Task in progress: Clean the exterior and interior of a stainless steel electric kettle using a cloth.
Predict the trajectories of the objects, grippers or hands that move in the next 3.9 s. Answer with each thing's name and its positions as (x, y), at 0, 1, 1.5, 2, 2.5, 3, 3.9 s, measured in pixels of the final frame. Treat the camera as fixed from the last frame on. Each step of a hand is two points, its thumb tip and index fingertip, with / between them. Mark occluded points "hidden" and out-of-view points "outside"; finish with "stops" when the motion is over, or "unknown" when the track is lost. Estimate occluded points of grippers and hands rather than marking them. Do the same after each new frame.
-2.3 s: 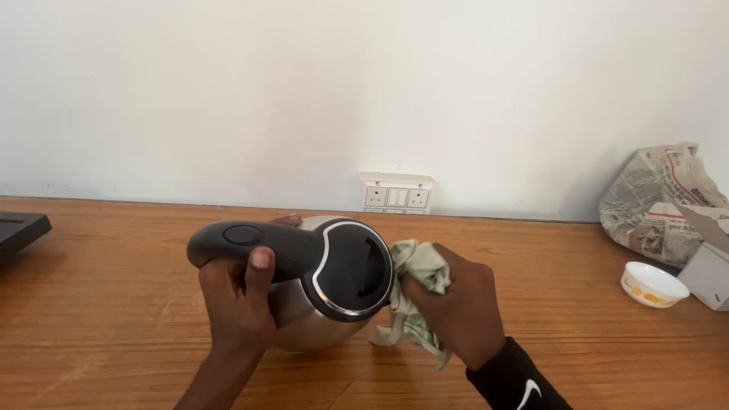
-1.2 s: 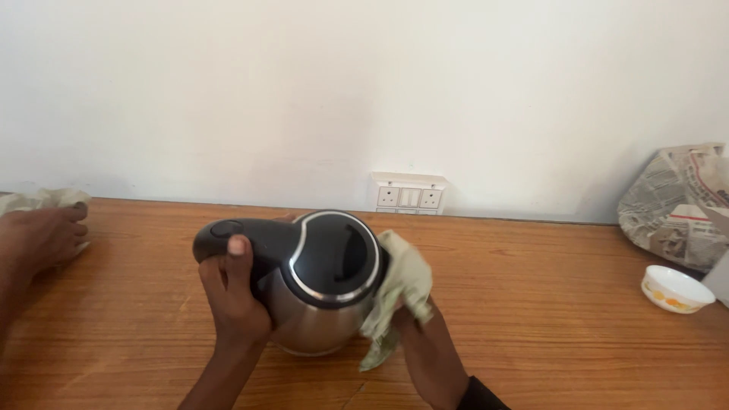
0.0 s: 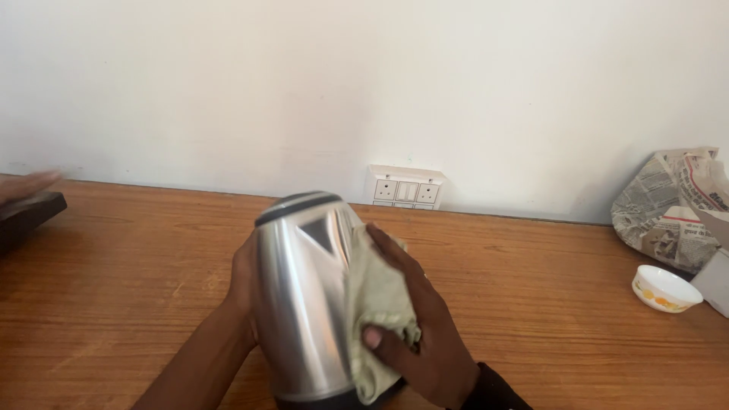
stainless steel electric kettle: (319, 307) (337, 292) (304, 265) (363, 329) (375, 322) (379, 299) (355, 241)
light green cloth: (378, 310) (394, 260) (348, 299) (388, 275) (408, 261) (419, 243) (372, 278)
left hand: (259, 227)/(303, 238) (262, 209)/(300, 231) (241, 211)/(276, 231) (331, 245)/(341, 269) (363, 275)/(318, 305) (323, 239)/(322, 251) (294, 205)/(286, 242)
right hand: (360, 326)/(373, 235) (389, 270)/(381, 256) (352, 343)/(321, 269) (376, 301)/(376, 220) (403, 270)/(408, 216) (408, 248)/(425, 201) (359, 316)/(347, 250)

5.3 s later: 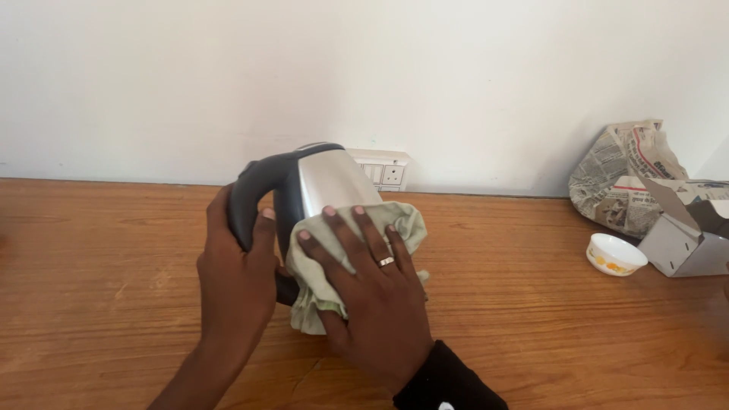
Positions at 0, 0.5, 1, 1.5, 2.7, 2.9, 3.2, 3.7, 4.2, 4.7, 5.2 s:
stainless steel electric kettle: (328, 222) (358, 258) (315, 236) (294, 218) (294, 218) (293, 220) (314, 231) (358, 256) (294, 223) (299, 228) (280, 220)
light green cloth: (345, 260) (381, 238) (386, 242) (329, 267) (328, 264) (348, 260) (354, 260) (406, 226) (337, 267) (376, 271) (335, 272)
left hand: (265, 211)/(243, 191) (347, 272)/(311, 212) (257, 215)/(235, 182) (214, 201)/(204, 186) (212, 204)/(202, 189) (230, 201)/(214, 181) (264, 220)/(245, 188) (364, 292)/(325, 223) (219, 216)/(213, 189) (222, 222)/(214, 196) (206, 228)/(166, 202)
right hand: (321, 295)/(304, 233) (363, 244)/(391, 186) (381, 241)/(367, 254) (305, 308)/(288, 246) (314, 309)/(287, 255) (337, 263)/(350, 206) (336, 263)/(367, 203) (399, 225)/(390, 210) (314, 286)/(323, 222) (379, 243)/(363, 264) (321, 278)/(359, 223)

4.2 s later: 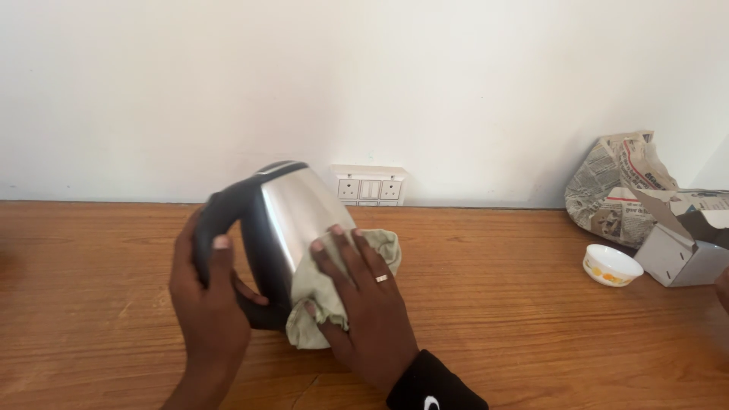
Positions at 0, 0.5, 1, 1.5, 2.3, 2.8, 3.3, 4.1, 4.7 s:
stainless steel electric kettle: (290, 241) (296, 246) (278, 238) (278, 228) (274, 230) (286, 241) (277, 248) (286, 266) (281, 289)
light green cloth: (333, 285) (374, 286) (331, 289) (333, 281) (325, 279) (333, 282) (310, 291) (331, 290) (332, 291)
left hand: (217, 237)/(212, 209) (220, 242)/(213, 216) (206, 246)/(167, 222) (277, 251)/(241, 219) (286, 259)/(218, 222) (230, 238)/(236, 228) (213, 228)/(238, 220) (226, 231)/(260, 225) (220, 233)/(261, 237)
right hand: (310, 304)/(319, 241) (376, 259)/(361, 280) (317, 296)/(355, 240) (321, 285)/(350, 236) (310, 288)/(330, 233) (322, 298)/(341, 232) (294, 301)/(312, 238) (331, 283)/(337, 257) (331, 278)/(359, 230)

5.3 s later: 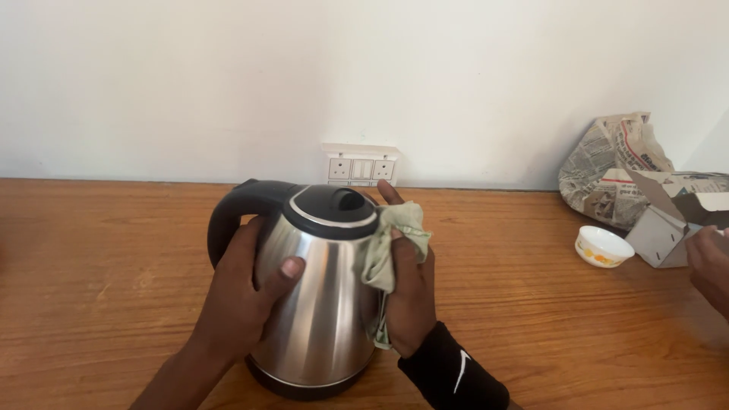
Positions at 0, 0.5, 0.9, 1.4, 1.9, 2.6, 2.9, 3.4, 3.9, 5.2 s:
stainless steel electric kettle: (313, 287) (315, 281) (313, 278) (328, 299) (314, 323) (272, 285) (274, 272) (285, 261) (314, 260) (289, 245)
light green cloth: (390, 253) (382, 260) (384, 274) (415, 267) (398, 296) (350, 311) (366, 296) (364, 296) (369, 294) (360, 304)
left hand: (295, 258)/(279, 221) (282, 255)/(273, 213) (287, 253)/(274, 213) (255, 230)/(296, 225) (265, 219)/(306, 252) (220, 225)/(254, 233) (200, 226)/(245, 235) (229, 208)/(214, 199) (293, 255)/(259, 191) (259, 256)/(228, 205)
right hand: (393, 227)/(378, 187) (392, 246)/(367, 225) (385, 241)/(374, 201) (420, 233)/(390, 234) (378, 250)/(330, 233) (329, 314)/(338, 203) (346, 273)/(350, 207) (345, 259)/(352, 213) (377, 254)/(355, 245) (352, 262)/(391, 237)

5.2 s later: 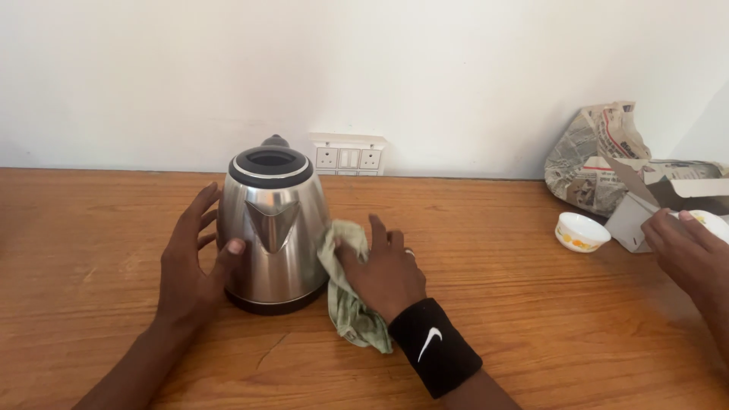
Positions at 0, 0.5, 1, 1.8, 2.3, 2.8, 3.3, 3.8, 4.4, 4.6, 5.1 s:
stainless steel electric kettle: (273, 228) (282, 231) (295, 210) (328, 242) (306, 225) (307, 239) (285, 220) (269, 210) (294, 225) (270, 208) (288, 229)
light green cloth: (347, 285) (362, 247) (298, 238) (366, 204) (352, 243) (343, 229) (320, 246) (310, 255) (321, 248) (303, 255) (323, 260)
left hand: (242, 238)/(209, 188) (282, 252)/(227, 183) (252, 221)/(256, 195) (330, 260)/(283, 192) (330, 249)/(252, 177) (306, 249)/(256, 179) (247, 203)/(230, 168) (212, 197)/(219, 172) (262, 211)/(237, 169) (217, 189)/(218, 165) (262, 216)/(236, 165)
right hand: (338, 244)/(378, 218) (369, 220)/(380, 207) (291, 265)/(264, 231) (375, 198)/(381, 160) (365, 218)/(347, 207) (327, 226)/(364, 176) (300, 241)/(346, 193) (286, 259)/(332, 201) (284, 255)/(343, 184) (269, 273)/(328, 192) (312, 227)/(332, 197)

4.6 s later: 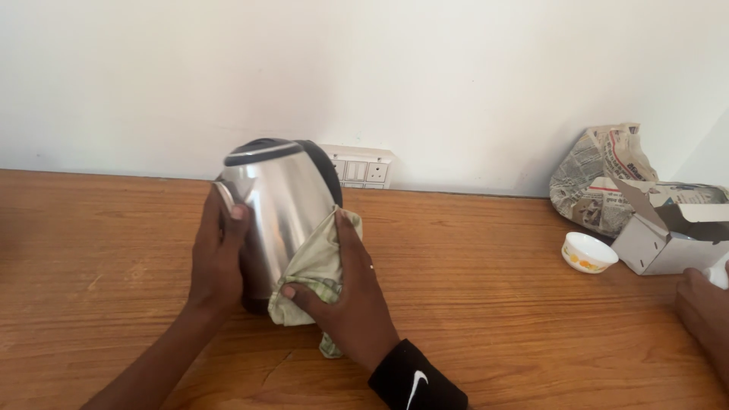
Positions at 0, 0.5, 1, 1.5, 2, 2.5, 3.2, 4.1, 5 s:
stainless steel electric kettle: (285, 224) (303, 247) (274, 251) (264, 253) (253, 245) (287, 267) (283, 243) (299, 266) (255, 228)
light green cloth: (317, 273) (336, 278) (299, 275) (290, 285) (282, 291) (306, 268) (305, 269) (318, 263) (313, 274)
left hand: (235, 205)/(236, 180) (279, 233)/(254, 182) (212, 193)/(229, 180) (181, 180)/(232, 191) (160, 170)/(212, 219) (225, 195)/(265, 192) (210, 181)/(247, 220) (269, 202)/(275, 192) (158, 171)/(213, 191)
right hand: (282, 290)/(343, 211) (327, 246)/(347, 216) (283, 279)/(329, 211) (259, 305)/(321, 218) (255, 309)/(316, 224) (274, 286)/(348, 204) (278, 283)/(341, 208) (288, 277)/(363, 201) (308, 265)/(318, 220)

